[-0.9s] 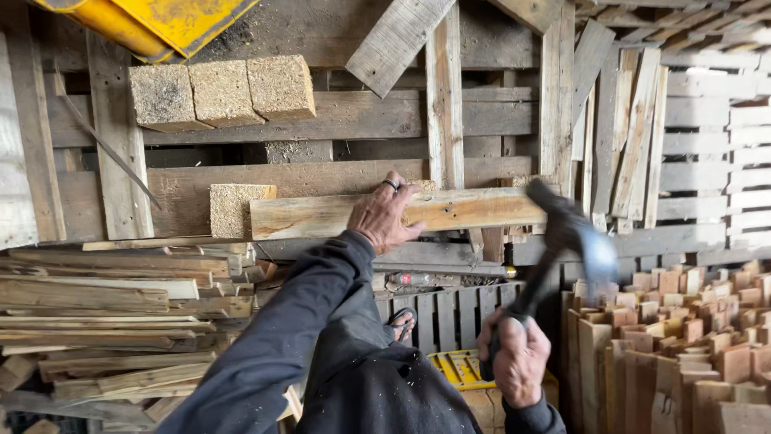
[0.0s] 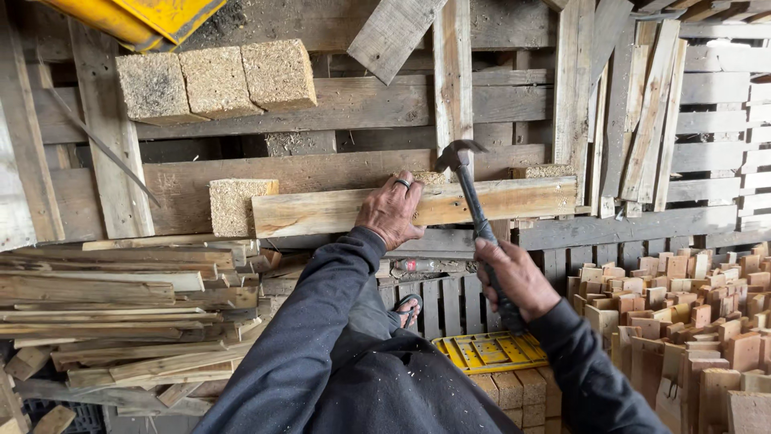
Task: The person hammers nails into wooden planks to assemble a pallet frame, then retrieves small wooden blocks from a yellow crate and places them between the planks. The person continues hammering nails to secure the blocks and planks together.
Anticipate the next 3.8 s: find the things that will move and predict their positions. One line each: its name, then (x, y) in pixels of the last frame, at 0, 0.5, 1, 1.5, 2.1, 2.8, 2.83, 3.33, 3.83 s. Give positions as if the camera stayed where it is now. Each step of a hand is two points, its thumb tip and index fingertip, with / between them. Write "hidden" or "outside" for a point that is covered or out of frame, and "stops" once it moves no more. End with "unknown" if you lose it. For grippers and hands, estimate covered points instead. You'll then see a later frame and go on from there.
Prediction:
claw hammer with black grip: (475, 211) (480, 260) (484, 248) (483, 235) (518, 210) (470, 256) (466, 256) (461, 260) (460, 261)
left hand: (429, 227)/(426, 176) (429, 235)/(426, 174) (399, 155)/(389, 150) (388, 147)/(384, 150) (389, 137)/(382, 146) (424, 188)/(421, 189) (423, 187)/(421, 189) (421, 196)/(416, 185) (432, 201)/(433, 195)
right hand: (479, 239)/(479, 257) (468, 300)/(467, 311) (479, 282)/(477, 295) (494, 272)/(481, 285) (496, 278)/(489, 280) (454, 290)/(452, 298) (455, 290)/(453, 299) (454, 292)/(451, 306) (453, 300)/(449, 314)

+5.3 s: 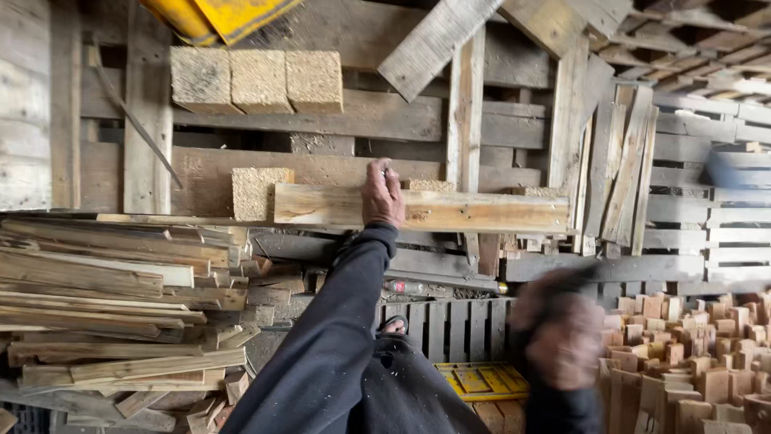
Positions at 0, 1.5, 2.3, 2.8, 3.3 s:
claw hammer with black grip: (626, 247) (442, 151) (441, 165) stops
chipboard block: (257, 192) (257, 192) (293, 177) (300, 173) (300, 173)
left hand: (392, 154)/(379, 139) (255, 209)/(231, 157) (297, 223)/(276, 148) (279, 207)/(271, 178) (280, 192)/(274, 188)
right hand: (549, 300)/(532, 311) (448, 187)/(469, 187) (367, 227)/(351, 173) (358, 246)/(350, 210) (315, 237)/(323, 199)

